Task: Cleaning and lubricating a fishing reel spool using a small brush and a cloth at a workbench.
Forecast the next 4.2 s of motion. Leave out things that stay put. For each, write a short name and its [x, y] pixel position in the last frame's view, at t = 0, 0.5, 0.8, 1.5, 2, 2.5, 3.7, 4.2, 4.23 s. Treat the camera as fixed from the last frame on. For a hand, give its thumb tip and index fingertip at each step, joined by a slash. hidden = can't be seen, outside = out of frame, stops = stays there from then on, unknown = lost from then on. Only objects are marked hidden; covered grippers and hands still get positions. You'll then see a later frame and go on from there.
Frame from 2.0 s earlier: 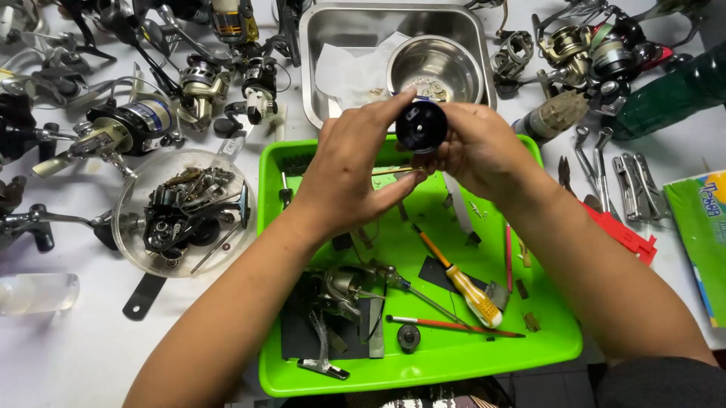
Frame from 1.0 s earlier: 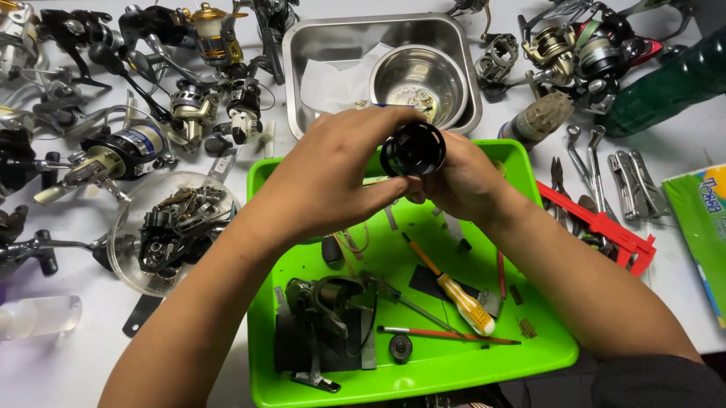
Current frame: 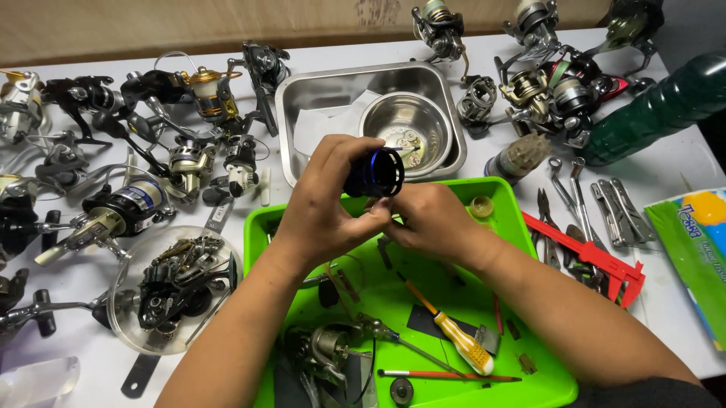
blue and black reel spool: [374, 172] [344, 153] [324, 143] [332, 156] [316, 155] [328, 159] [355, 170] stops
small blue-handled brush: [400, 148] [400, 148] [400, 148] [400, 148] [400, 148] hidden [453, 121] [442, 135] [441, 136]
left hand: [378, 202]/[379, 147] [356, 178]/[333, 120] [319, 152]/[312, 113] [298, 132]/[315, 125] [279, 132]/[304, 128] [294, 132]/[312, 127] [338, 141]/[354, 152] [371, 167]/[360, 148] [372, 167]/[360, 146]
right hand: [381, 219]/[375, 208] [362, 231]/[367, 226] [358, 240]/[355, 235] [409, 168]/[398, 134] [404, 140]/[394, 130] [396, 135]/[394, 131] [451, 122]/[452, 114] [439, 137]/[437, 131] [435, 138]/[434, 131]

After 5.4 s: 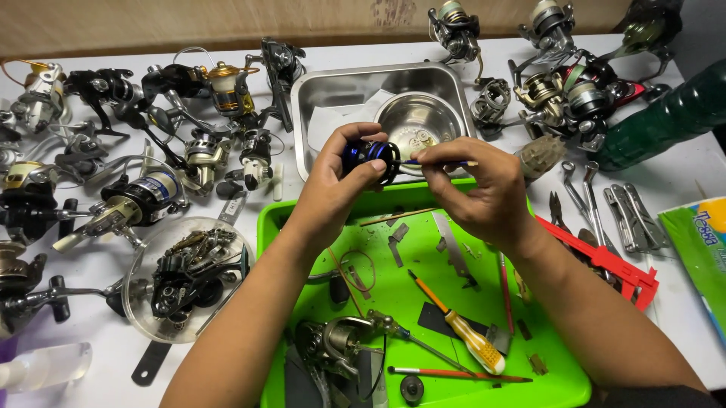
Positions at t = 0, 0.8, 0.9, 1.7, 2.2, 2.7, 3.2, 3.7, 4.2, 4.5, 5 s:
blue and black reel spool: [372, 161] [377, 183] [380, 188] [389, 184] [383, 184] [386, 181] [383, 187] [385, 184] [378, 175] stops
small blue-handled brush: [445, 163] [445, 187] [448, 184] [435, 174] [429, 189] [435, 179] [430, 181] [434, 184] [426, 184] stops
left hand: [384, 163]/[377, 129] [363, 139]/[394, 199] [369, 146]/[390, 201] [377, 158]/[394, 179] [370, 163]/[393, 162] [371, 165]/[397, 165] [372, 165]/[395, 163] [372, 162]/[390, 163] [364, 157]/[378, 152] [361, 154]/[374, 148] [367, 143]/[375, 150]
right hand: [421, 163]/[418, 162] [413, 180]/[407, 188] [420, 178]/[413, 186] [421, 175]/[419, 173] [408, 190]/[404, 188] [416, 180]/[412, 180] [414, 183]/[410, 181] [420, 176]/[417, 181] [415, 186]/[409, 186] [411, 188]/[403, 186] [410, 187]/[408, 190]

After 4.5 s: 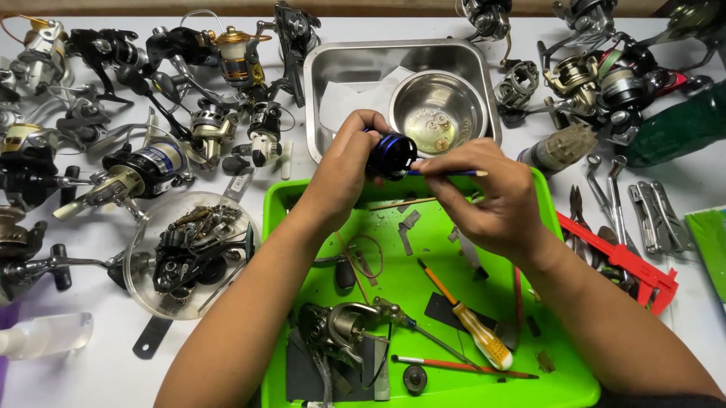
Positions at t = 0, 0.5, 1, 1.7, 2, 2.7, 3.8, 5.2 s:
small blue-handled brush: [445, 172] [450, 176] [441, 179] [440, 171] [443, 179] [419, 169] [419, 168] [412, 168]
left hand: [376, 136]/[390, 130] [383, 124]/[391, 132] [394, 128]/[395, 135] [387, 124]/[399, 139] [388, 119]/[401, 148] [390, 122]/[403, 144] stops
right hand: [429, 175]/[421, 172] [429, 174]/[427, 177] [422, 172]/[416, 175] [421, 172]/[415, 171] [421, 178]/[417, 181] [422, 177]/[411, 184] [420, 167]/[408, 174] [416, 170]/[402, 176]

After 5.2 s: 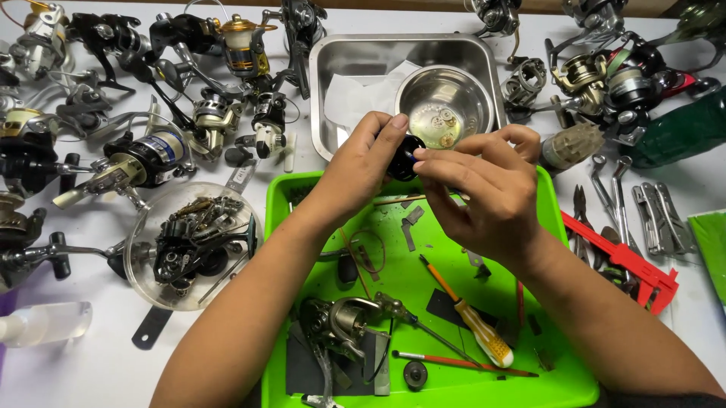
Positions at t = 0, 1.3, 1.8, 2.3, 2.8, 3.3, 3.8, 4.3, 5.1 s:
blue and black reel spool: [404, 158] [408, 159] [405, 151] [406, 144] [412, 141] [409, 151] [399, 167] [404, 168] [405, 152]
small blue-handled brush: [422, 162] [429, 162] [454, 179] [458, 162] [459, 162] [465, 167] [455, 178] [474, 181] [478, 162]
left hand: [402, 117]/[407, 137] [404, 125]/[409, 138] [401, 124]/[402, 127] [389, 148]/[397, 121] [396, 127]/[403, 128] [394, 111]/[399, 148] [398, 128]/[406, 176] [395, 130]/[389, 161] [392, 120]/[388, 142]
right hand: [426, 164]/[412, 170] [434, 172]/[429, 172] [433, 173]/[430, 176] [447, 156]/[445, 160] [450, 155]/[444, 157] [452, 157]/[449, 159] [440, 170]/[436, 173] [459, 169]/[456, 175] [474, 161]/[466, 161]

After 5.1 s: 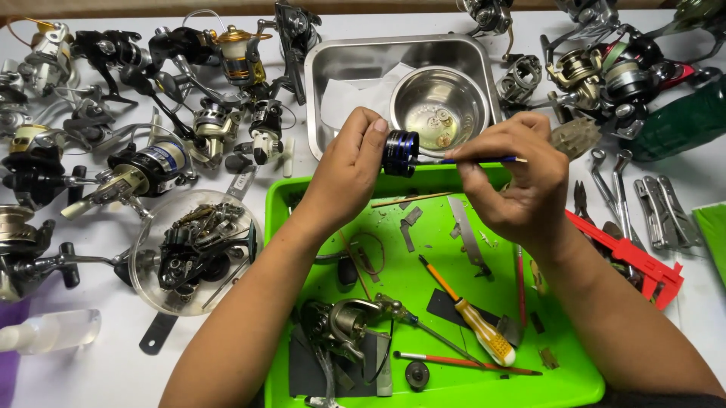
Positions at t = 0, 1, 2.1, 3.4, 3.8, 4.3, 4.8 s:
blue and black reel spool: [397, 153] [395, 148] [393, 130] stops
small blue-handled brush: [468, 161] [461, 159] [494, 122] [466, 155] [468, 156] [474, 149] [466, 156]
left hand: [383, 123]/[381, 144] [378, 121]/[386, 130] [384, 137]/[383, 120] [389, 146]/[386, 126] [392, 143]/[385, 130] [393, 144]/[386, 129] [389, 141]/[384, 120]
right hand: [464, 160]/[456, 161] [450, 164]/[442, 159] [498, 125]/[494, 120] [461, 152]/[457, 153] [456, 150]/[453, 151] [461, 141]/[461, 143] [461, 150]/[457, 153]

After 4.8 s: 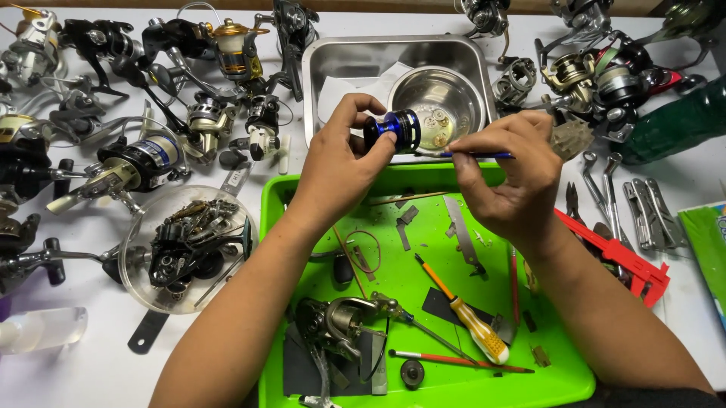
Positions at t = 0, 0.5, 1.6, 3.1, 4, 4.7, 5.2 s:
blue and black reel spool: [392, 131] [394, 126] [395, 119] stops
small blue-handled brush: [465, 154] [459, 154] [477, 141] [455, 107] [478, 113] stops
left hand: [388, 138]/[383, 118] [391, 121]/[383, 120] [392, 129]/[384, 114] [389, 129]/[376, 107] [387, 118]/[379, 111] [390, 118]/[380, 112] [391, 121]/[378, 103]
right hand: [460, 148]/[456, 152] [454, 143]/[450, 148] [469, 136]/[470, 132] [443, 112]/[440, 102] [468, 110]/[468, 110] [475, 109]/[474, 111] [468, 111]/[469, 109]

